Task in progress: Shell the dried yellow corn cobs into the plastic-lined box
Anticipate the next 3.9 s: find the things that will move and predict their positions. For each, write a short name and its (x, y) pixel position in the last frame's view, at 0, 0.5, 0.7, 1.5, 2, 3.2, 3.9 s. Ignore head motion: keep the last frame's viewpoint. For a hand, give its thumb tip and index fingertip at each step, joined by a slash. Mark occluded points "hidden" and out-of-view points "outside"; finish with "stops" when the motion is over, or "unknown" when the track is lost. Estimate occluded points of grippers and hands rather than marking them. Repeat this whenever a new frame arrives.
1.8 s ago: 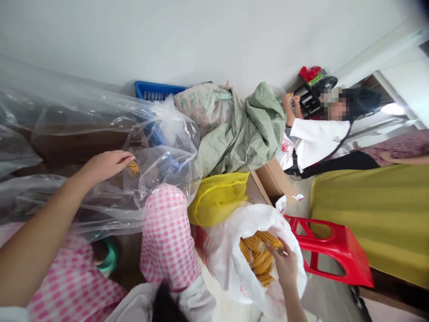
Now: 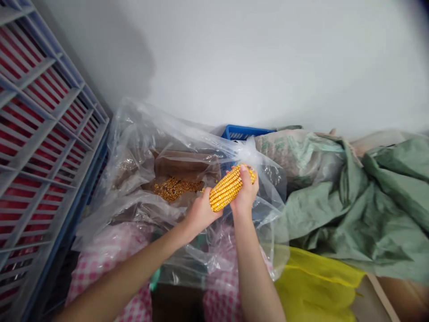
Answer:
dried yellow corn cob: (230, 187) (225, 194) (218, 194) (214, 196) (208, 191) (206, 188) (208, 201)
left hand: (220, 210)/(215, 196) (231, 216)/(220, 191) (219, 201)/(216, 194) (204, 189)/(213, 193) (208, 190)/(209, 176) (206, 188)/(205, 178) (208, 184)/(211, 176)
right hand: (242, 168)/(244, 167) (237, 177)/(237, 176) (245, 172)/(227, 168) (230, 195)/(229, 173) (216, 193)/(215, 174) (212, 189)/(213, 174) (213, 184)/(209, 166)

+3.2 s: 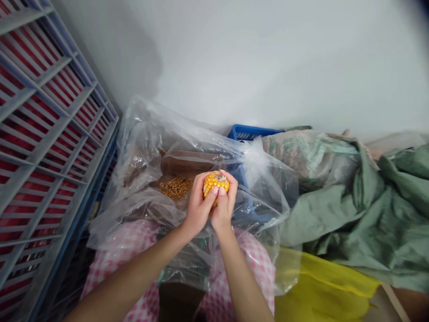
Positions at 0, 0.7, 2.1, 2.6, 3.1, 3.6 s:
dried yellow corn cob: (215, 187) (216, 200) (207, 178) (196, 167) (189, 164) (173, 156)
left hand: (215, 187)/(213, 176) (217, 183)/(219, 175) (209, 178)/(215, 180) (192, 161)/(206, 161) (187, 160)/(199, 158) (170, 152)/(187, 150)
right hand: (221, 188)/(222, 173) (222, 182)/(217, 165) (288, 177)/(272, 154) (293, 178)/(283, 155) (267, 172)/(261, 160) (272, 173)/(253, 158)

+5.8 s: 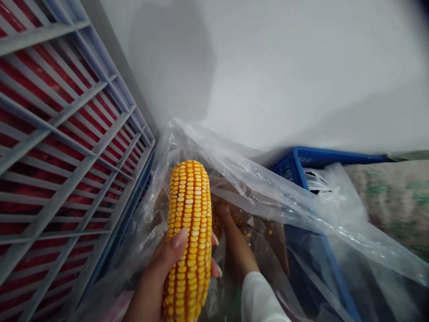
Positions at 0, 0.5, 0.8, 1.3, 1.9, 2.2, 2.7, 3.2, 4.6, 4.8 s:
dried yellow corn cob: (188, 241) (226, 249) (243, 275) (246, 285) (232, 292) (229, 300) (236, 289) hidden (233, 273) (236, 276)
small green-handled screwdriver: hidden hidden (388, 298) outside (298, 271) (276, 250) (291, 273) (282, 266) (284, 258) (280, 256)
left hand: (185, 225)/(208, 235) (235, 246)/(236, 224) (266, 295)/(252, 245) outside/(251, 250) (261, 306)/(249, 263) (257, 301)/(247, 290) (269, 304)/(254, 269) unknown

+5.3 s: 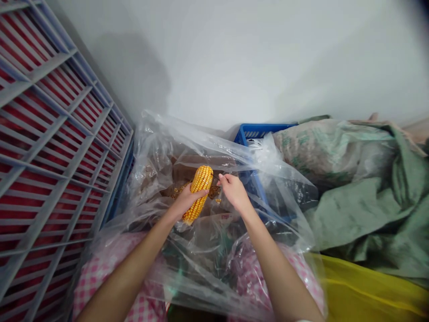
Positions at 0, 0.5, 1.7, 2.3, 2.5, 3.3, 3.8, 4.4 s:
small green-handled screwdriver: (219, 178) hidden (210, 181) (218, 181) (218, 181) (222, 183) (221, 184) (219, 188)
right hand: (220, 176)/(218, 187) (211, 180)/(206, 186) (214, 182)/(211, 186) (219, 181)/(219, 188) (219, 181)/(221, 188) (222, 182)/(227, 190) (221, 183)/(226, 191) (218, 187)/(220, 193)

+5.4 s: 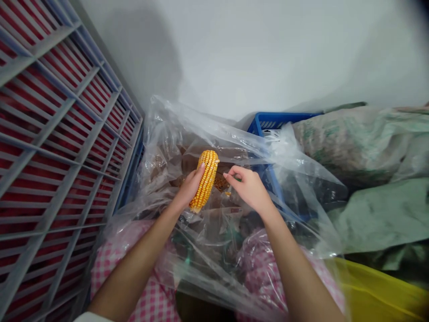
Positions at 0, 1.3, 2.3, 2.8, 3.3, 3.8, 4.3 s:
small green-handled screwdriver: (226, 175) (228, 178) (226, 181) (214, 182) (234, 169) (227, 177) (216, 176)
right hand: (226, 175)/(230, 183) (229, 178)/(236, 186) (228, 181)/(233, 188) (215, 181)/(214, 188) (233, 171)/(235, 181) (227, 177)/(232, 186) (219, 176)/(218, 183)

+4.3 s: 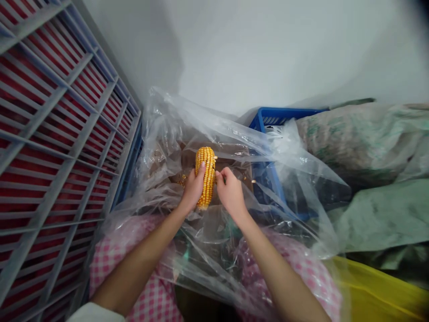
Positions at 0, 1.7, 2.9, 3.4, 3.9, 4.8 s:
dried yellow corn cob: hidden (203, 177) (208, 178) (215, 187) (211, 184) (209, 180)
small green-handled screwdriver: (217, 174) (216, 170) (222, 170) (236, 161) (234, 163) (241, 161)
right hand: (220, 174)/(218, 181) (218, 166)/(217, 174) (223, 170)/(221, 175) (227, 160)/(231, 161) (223, 161)/(229, 157) (229, 159)/(227, 157)

